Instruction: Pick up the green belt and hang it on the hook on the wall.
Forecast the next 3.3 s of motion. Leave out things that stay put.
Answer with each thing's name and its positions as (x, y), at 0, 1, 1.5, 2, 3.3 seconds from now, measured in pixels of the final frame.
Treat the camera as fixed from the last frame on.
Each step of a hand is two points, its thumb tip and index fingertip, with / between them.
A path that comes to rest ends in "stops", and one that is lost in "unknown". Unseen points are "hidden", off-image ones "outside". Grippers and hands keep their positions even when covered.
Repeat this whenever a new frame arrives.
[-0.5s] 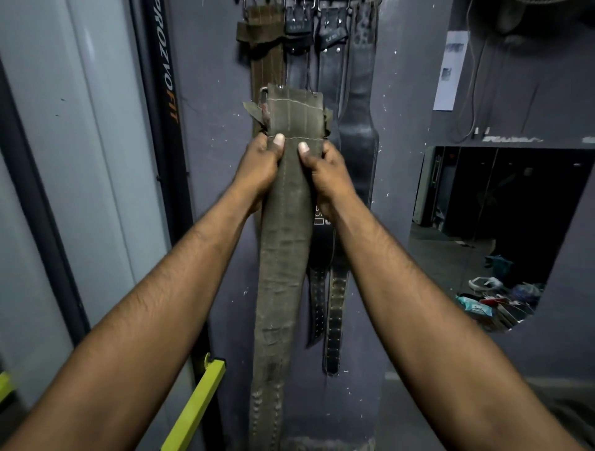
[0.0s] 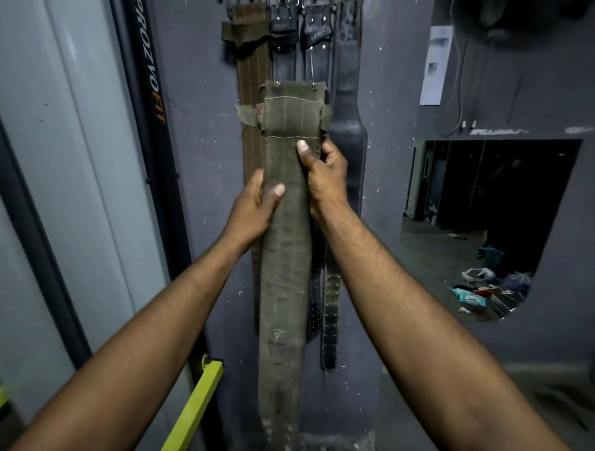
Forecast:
green weightlifting belt: (285, 263) (294, 268) (294, 276) (303, 287) (245, 176)
left hand: (282, 189)/(282, 182) (282, 263)/(278, 246) (284, 279)/(287, 277) (266, 166)/(277, 166) (217, 63)/(208, 44)
right hand: (299, 148)/(299, 142) (305, 160)/(304, 157) (303, 162)/(302, 158) (298, 190)/(295, 186) (250, 66)/(255, 39)

